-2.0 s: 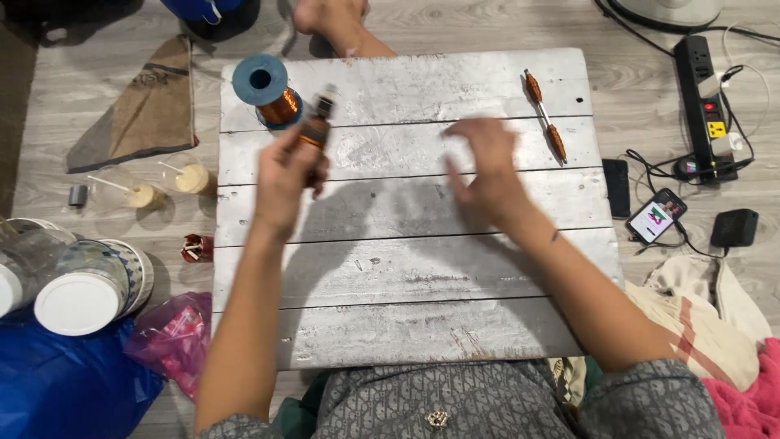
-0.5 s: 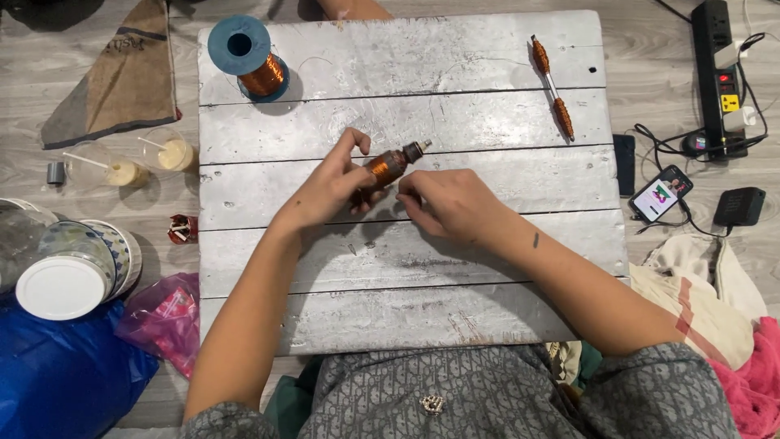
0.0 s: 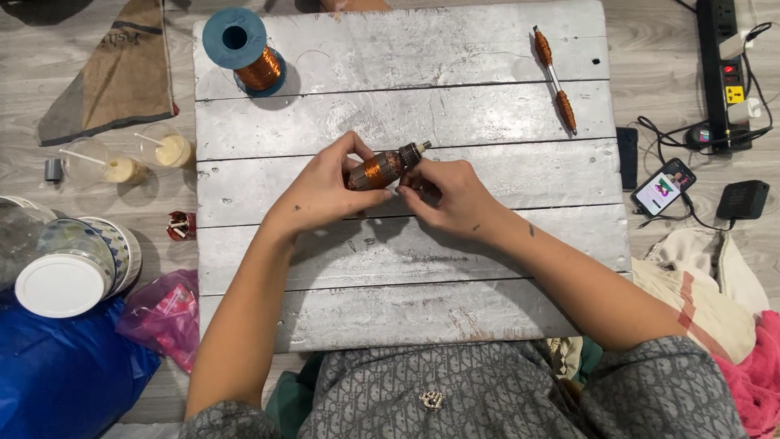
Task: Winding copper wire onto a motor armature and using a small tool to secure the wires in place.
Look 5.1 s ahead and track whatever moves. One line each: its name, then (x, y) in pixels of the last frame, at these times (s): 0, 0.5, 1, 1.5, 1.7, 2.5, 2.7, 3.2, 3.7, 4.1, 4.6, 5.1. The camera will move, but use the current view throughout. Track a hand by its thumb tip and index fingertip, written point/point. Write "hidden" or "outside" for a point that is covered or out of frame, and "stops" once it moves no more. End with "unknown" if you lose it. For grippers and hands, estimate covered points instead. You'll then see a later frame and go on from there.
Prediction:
copper-wound motor armature: (379, 169) (385, 155) (411, 186) (385, 144) (387, 148) (385, 140) (398, 159) (403, 163) (391, 152) (409, 199) (387, 147) (407, 202)
thin rod tool wrapped in copper wire: (555, 79) (555, 79) (555, 79) (555, 79) (549, 86) (530, 116) (525, 124) (474, 130) (455, 156) (445, 119) (419, 150) (409, 161)
left hand: (382, 200)/(370, 164) (388, 178)/(382, 143) (406, 197)/(410, 162) (393, 157)/(378, 122) (402, 164)/(384, 124) (398, 157)/(376, 126) (408, 181)/(397, 138) (405, 176)/(396, 146) (405, 169)/(391, 134) (408, 215)/(406, 182) (395, 162)/(380, 130) (404, 218)/(401, 190)
right hand: (403, 188)/(408, 185) (409, 183)/(411, 179) (430, 138)/(428, 135) (409, 183)/(409, 181) (416, 165)/(419, 162) (417, 172)/(413, 166) (419, 165)/(418, 162) (422, 165)/(423, 162) (414, 166)/(416, 165) (431, 146)/(434, 147) (416, 173)/(412, 172) (422, 161)/(422, 161)

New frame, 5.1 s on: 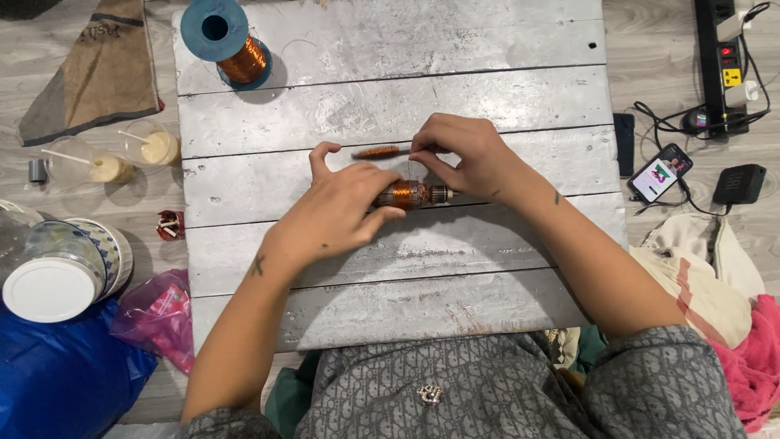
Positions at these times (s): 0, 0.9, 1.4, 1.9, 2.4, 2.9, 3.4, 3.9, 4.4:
copper-wound motor armature: (402, 194) (380, 138) (402, 203) (387, 151) (388, 155) (389, 159) (385, 154) (341, 120) (245, 88)
thin rod tool wrapped in copper wire: (403, 151) (420, 188) (453, 163) (475, 164) (501, 166) (474, 154) (479, 151) (468, 146) (514, 103)
left hand: (399, 210)/(396, 181) (386, 157)/(380, 133) (398, 218)/(395, 194) (392, 166)/(381, 146) (388, 167)/(398, 166) (395, 174)/(401, 173) (402, 160)/(393, 175) (359, 124)/(358, 131) (254, 83)/(271, 88)
right hand: (416, 151)/(417, 151) (409, 162)/(410, 159) (420, 162)/(423, 159) (401, 168)/(405, 162) (403, 163)/(399, 156) (407, 168)/(405, 166) (406, 165)/(410, 168) (461, 153)/(459, 139) (512, 114)/(503, 108)

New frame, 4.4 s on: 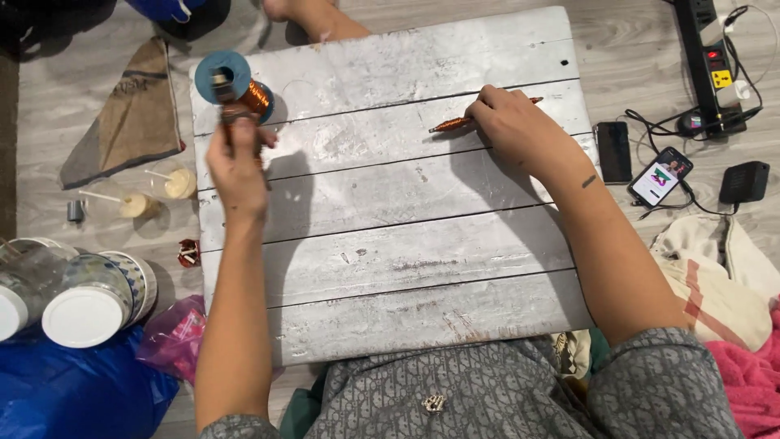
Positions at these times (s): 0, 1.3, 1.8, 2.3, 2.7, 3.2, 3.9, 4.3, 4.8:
copper-wound motor armature: (236, 122) (170, 119) (384, 176) (371, 178) (405, 239) (387, 204) (361, 175) (344, 161) (347, 162)
thin rod tool wrapped in copper wire: (485, 116) (499, 91) (491, 93) stops
left hand: (242, 117)/(261, 120) (173, 122)/(192, 107) (407, 183)/(398, 177) (390, 185)/(385, 183) (414, 256)/(410, 245) (402, 214)/(391, 210) (369, 182)/(375, 190) (346, 164)/(359, 170) (350, 163)/(364, 170)
right hand: (488, 127)/(479, 122) (496, 91)/(497, 88) (419, 141)/(412, 170) (407, 198)/(403, 215) (415, 208)/(409, 206) (401, 219)/(397, 213) (426, 206)/(415, 186) (568, 195)/(584, 164) (571, 180)/(591, 153)

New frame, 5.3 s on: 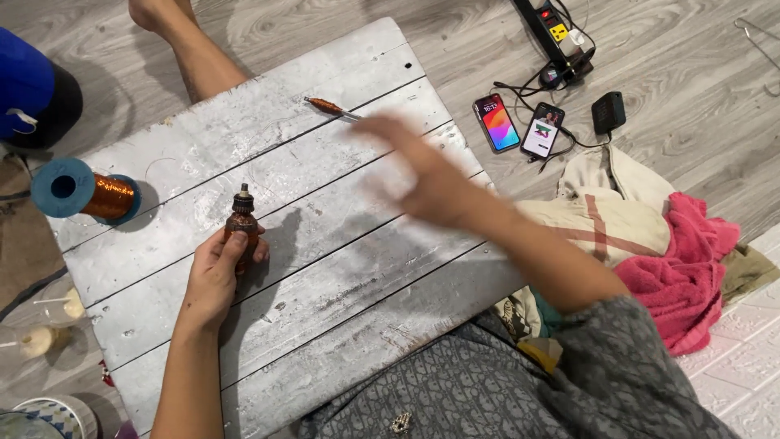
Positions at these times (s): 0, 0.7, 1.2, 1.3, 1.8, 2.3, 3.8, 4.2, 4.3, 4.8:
copper-wound motor armature: (241, 234) (226, 226) (217, 238) (218, 237) (218, 234) (221, 233) (226, 235) (226, 240) (227, 239) (253, 226)
black smartphone: (496, 122) (496, 122) (496, 122) (496, 122) (496, 122) (489, 109) (515, 103) (578, 41) (580, 41) (500, 123)
left hand: (243, 232)/(262, 233) (228, 225)/(243, 222) (216, 231)/(232, 232) (217, 229)/(234, 232) (218, 224)/(235, 230) (222, 225)/(237, 228) (228, 230)/(244, 234) (227, 236)/(243, 234) (229, 239)/(245, 237) (252, 227)/(273, 233)
right hand: (367, 182)/(346, 133) (515, 134)/(518, 107) (508, 121)/(512, 106) (500, 127)/(511, 106) (491, 136)/(506, 112) (477, 143)/(514, 114) (472, 145)/(515, 123) (497, 116)/(558, 80) (497, 116)/(556, 81) (473, 158)/(500, 137)

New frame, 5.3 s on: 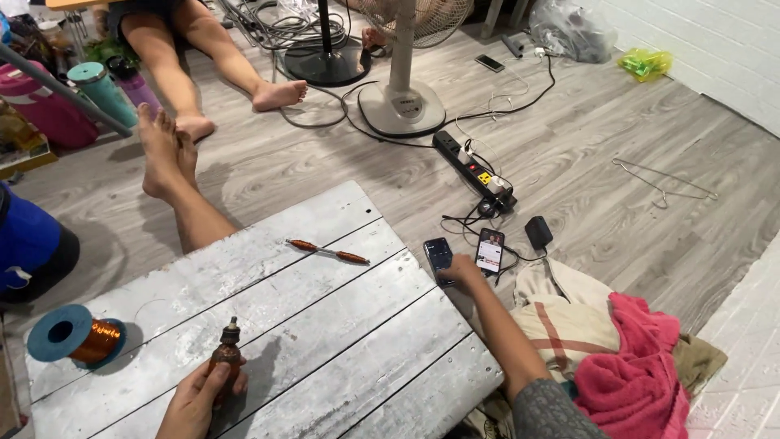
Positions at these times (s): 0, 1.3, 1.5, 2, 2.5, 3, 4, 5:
copper-wound motor armature: (225, 361) (223, 365) (240, 366) (271, 366) (223, 349) (203, 374) (213, 357) (258, 367)
thin rod tool wrapped in copper wire: (327, 252) (327, 252) (327, 252) (327, 252) (327, 252) (323, 240) (315, 263) (283, 294)
left hand: (224, 363)/(244, 366) (219, 375)/(241, 349) (232, 378)/(228, 355) (265, 385)/(262, 366) (219, 366)/(214, 342) (191, 397)/(190, 362) (210, 374)/(204, 345) (264, 382)/(256, 358)
right hand: (440, 276)/(450, 269) (249, 352)/(259, 350) (260, 348)/(261, 348) (252, 351)/(255, 346) (243, 363)/(250, 351) (242, 361)/(235, 358) (246, 362)/(239, 358) (255, 362)/(257, 357)

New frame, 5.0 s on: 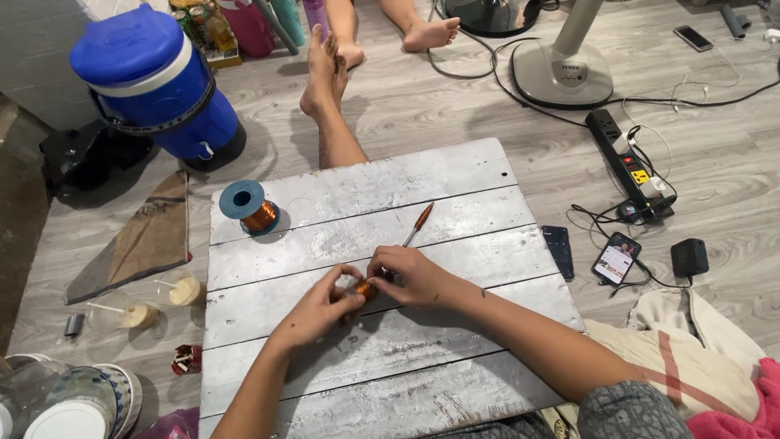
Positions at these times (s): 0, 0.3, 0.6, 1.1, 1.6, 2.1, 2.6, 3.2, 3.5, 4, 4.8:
copper-wound motor armature: (364, 290) (354, 266) (333, 257) (299, 246) (227, 242) (296, 252) (328, 270) (338, 291) (329, 269) (316, 259) (353, 275)
thin rod tool wrapped in copper wire: (411, 237) (405, 232) (397, 233) (403, 232) (452, 207) (450, 208) (450, 208) (471, 208) (472, 207) (456, 219) (438, 239)
left hand: (367, 304)/(364, 283) (358, 278)/(359, 264) (346, 263)/(344, 253) (305, 241)/(310, 253) (210, 241)/(237, 225) (302, 252)/(309, 254) (341, 283)/(343, 263) (332, 305)/(328, 282) (330, 278)/(328, 257) (317, 266)/(303, 252) (363, 290)/(356, 269)
right hand: (370, 283)/(374, 280) (370, 281)/(368, 278) (367, 280)/(357, 272) (378, 253)/(374, 242) (424, 210)/(421, 194) (357, 274)/(344, 240) (355, 278)/(360, 276) (357, 262)/(358, 260) (355, 273)/(358, 268) (350, 273)/(346, 273) (368, 282)/(369, 277)

